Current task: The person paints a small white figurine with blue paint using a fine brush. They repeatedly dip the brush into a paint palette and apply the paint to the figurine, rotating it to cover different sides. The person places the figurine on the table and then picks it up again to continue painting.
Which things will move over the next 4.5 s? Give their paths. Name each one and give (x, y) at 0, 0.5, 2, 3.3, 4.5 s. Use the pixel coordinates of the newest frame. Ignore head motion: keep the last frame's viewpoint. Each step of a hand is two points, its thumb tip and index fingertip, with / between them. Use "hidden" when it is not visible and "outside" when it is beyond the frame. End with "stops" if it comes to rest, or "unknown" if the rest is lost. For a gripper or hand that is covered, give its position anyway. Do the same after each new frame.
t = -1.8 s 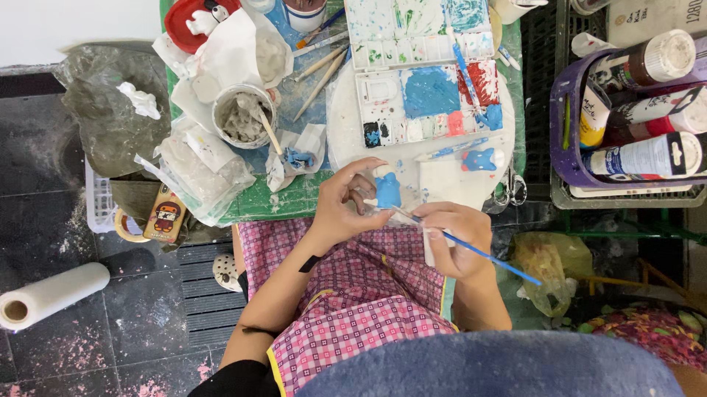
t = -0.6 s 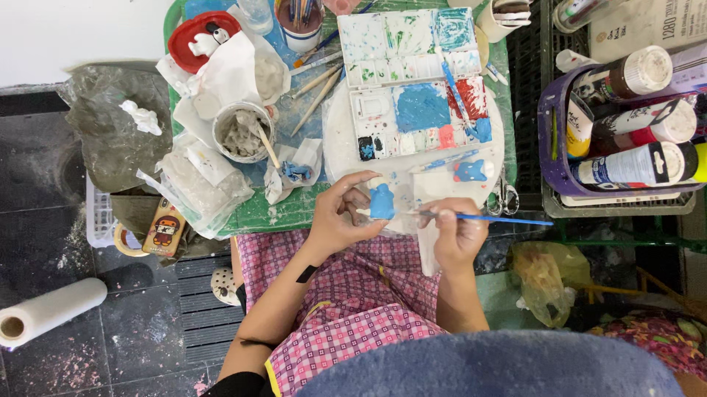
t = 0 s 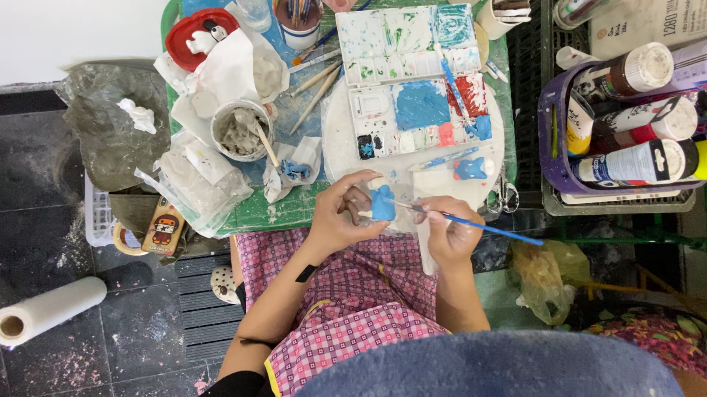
small blue and white figurine: (382, 202) (383, 204) (394, 212) (350, 204) (339, 187)
fine blue-handled paintbrush: (466, 222) (473, 230) (491, 243) (450, 226) (414, 243)
left hand: (384, 224)/(375, 175) (385, 225)/(378, 178) (391, 225)/(386, 186) (340, 223)/(364, 176) (315, 192)/(359, 177)
right hand: (434, 209)/(433, 206) (434, 211)/(436, 211) (460, 235)/(461, 224) (421, 220)/(429, 215) (381, 218)/(390, 219)

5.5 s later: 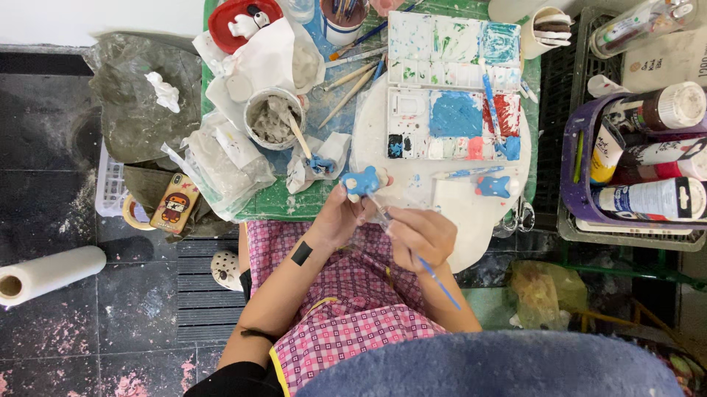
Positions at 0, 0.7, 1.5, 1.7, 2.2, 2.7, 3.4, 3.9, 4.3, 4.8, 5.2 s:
small blue and white figurine: (362, 181) (362, 180) (363, 179) (366, 183) (369, 186) (369, 187) (369, 187) (364, 179) (368, 180) (376, 187) (385, 207)
fine blue-handled paintbrush: (415, 255) (415, 248) (421, 251) (421, 255) (436, 251) (444, 251) (446, 256) (453, 247) (447, 241) (483, 232) (488, 233)
left hand: (338, 183)/(381, 178) (338, 182)/(379, 177) (341, 182)/(378, 177) (348, 192)/(381, 174) (357, 196)/(384, 173) (354, 200)/(381, 174) (357, 199)/(381, 170) (343, 183)/(377, 177) (345, 187)/(380, 177) (366, 202)/(383, 171) (385, 226)/(376, 178)
right hand: (393, 224)/(395, 224) (389, 225)/(393, 223) (401, 224)/(402, 222) (401, 224)/(402, 222) (416, 224)/(419, 223) (414, 223)/(416, 222) (414, 223)/(416, 220) (411, 213)/(410, 211) (413, 211)/(412, 210) (457, 219)/(452, 217) (463, 216)/(470, 216)

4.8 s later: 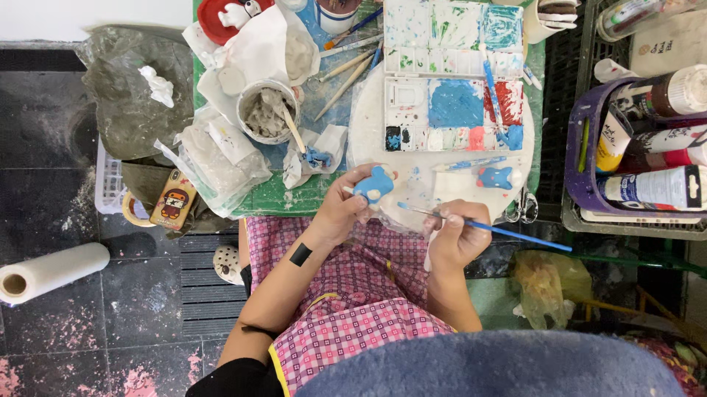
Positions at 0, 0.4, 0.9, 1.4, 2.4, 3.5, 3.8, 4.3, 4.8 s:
small blue and white figurine: (374, 183) (383, 203) (383, 202) (373, 202) (378, 209) stops
fine blue-handled paintbrush: (484, 227) (489, 228) (473, 241) (472, 227) (472, 200) (463, 260) (457, 257) (464, 255) (477, 212)
left hand: (364, 198)/(381, 167) (384, 223)/(374, 174) (380, 214)/(377, 175) (379, 216)/(366, 174) (377, 226)/(373, 180) (376, 224)/(370, 179) (376, 223)/(370, 180) (379, 217)/(374, 178) (379, 216)/(373, 180)
right hand: (456, 214)/(452, 212) (462, 211)/(471, 210) (429, 225)/(435, 221) (436, 218)/(441, 215) (438, 197)/(438, 198) (423, 237)/(425, 236) (420, 230)/(422, 230) (423, 229)/(424, 228) (447, 201)/(442, 203)

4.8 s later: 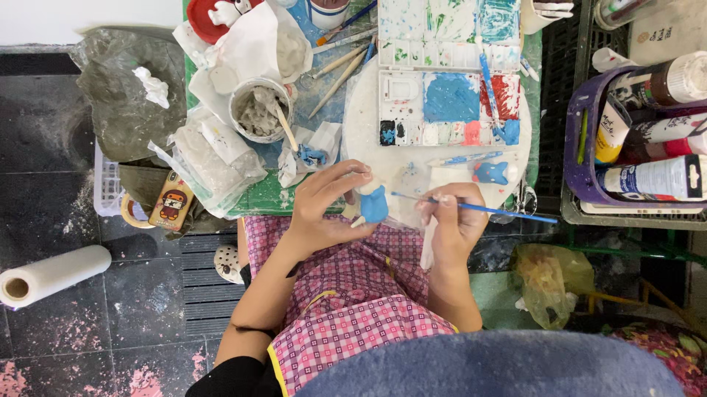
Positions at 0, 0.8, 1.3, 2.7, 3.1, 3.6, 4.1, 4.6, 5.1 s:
small blue and white figurine: (373, 204) (372, 199) (368, 198) (333, 182) (343, 189) (343, 196) (332, 197) (363, 206) (372, 205)
fine blue-handled paintbrush: (474, 207) (470, 223) (482, 232) (487, 234) (457, 238) (446, 251) (446, 246) (452, 247) (471, 204)
left hand: (374, 213)/(367, 177) (373, 217)/(366, 171) (370, 221)/(365, 171) (336, 190)/(345, 152) (330, 204)/(359, 161) (324, 204)/(364, 172) (303, 199)/(360, 183) (363, 230)/(365, 175) (379, 230)/(364, 176)
right hand: (443, 197)/(439, 199) (430, 212)/(427, 212) (455, 219)/(453, 216) (467, 222)/(462, 218) (427, 223)/(430, 214) (416, 234)/(416, 226) (418, 233)/(416, 222) (420, 228)/(422, 223) (443, 192)/(439, 195)

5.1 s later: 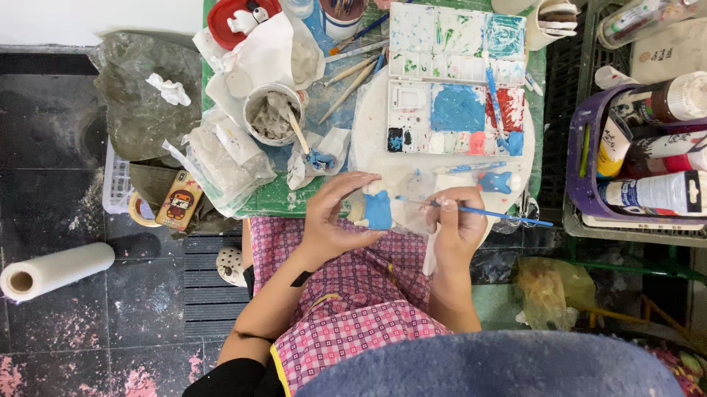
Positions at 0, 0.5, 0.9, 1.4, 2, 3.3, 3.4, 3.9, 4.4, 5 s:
fine blue-handled paintbrush: (474, 211) (465, 215) (480, 221) (464, 246) (467, 227) (454, 259) (461, 267) (460, 260) (459, 266) (620, 231)
left hand: (382, 233)/(370, 180) (384, 231)/(365, 180) (378, 231)/(353, 180) (378, 224)/(351, 188) (374, 217)/(363, 201) (377, 235)/(366, 195) (378, 231)/(363, 193) (376, 235)/(363, 193) (376, 234)/(362, 194) (372, 221)/(345, 183)
right hand: (446, 198)/(442, 201) (436, 204)/(436, 204) (452, 204)/(455, 203) (439, 233)/(430, 230) (437, 214)/(428, 213) (414, 240)/(416, 240) (419, 244)/(420, 242) (427, 244)/(423, 242) (422, 244)/(416, 241) (586, 191)/(584, 193)

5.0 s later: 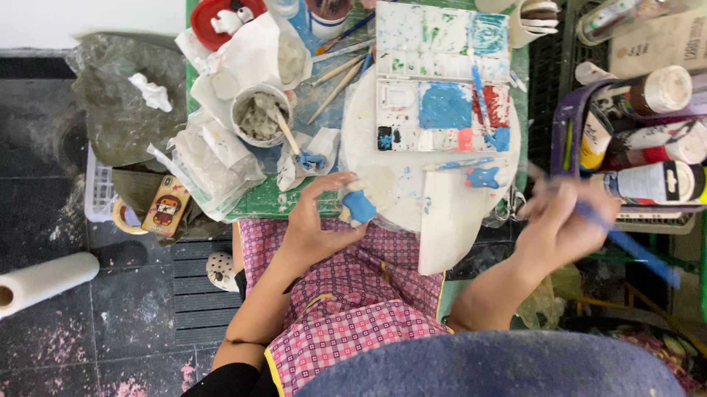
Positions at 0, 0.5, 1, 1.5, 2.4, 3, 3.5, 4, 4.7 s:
fine blue-handled paintbrush: (605, 226) (572, 155) (586, 200) (445, 241) (453, 243) (462, 242) (447, 242) (451, 243) (447, 230)
left hand: (364, 222)/(337, 184) (364, 223)/(336, 186) (366, 220)/(338, 189) (366, 227)/(345, 195) (366, 229)/(346, 198) (364, 230)/(345, 198) (364, 227)/(343, 197) (364, 224)/(331, 190) (364, 225)/(332, 192)
right hand: (572, 188)/(570, 190) (549, 138)/(545, 143) (556, 170)/(552, 172) (418, 234)/(419, 228) (422, 229)/(420, 227) (428, 227)/(423, 226) (421, 229)/(415, 226) (424, 230)/(417, 228) (424, 223)/(415, 219)

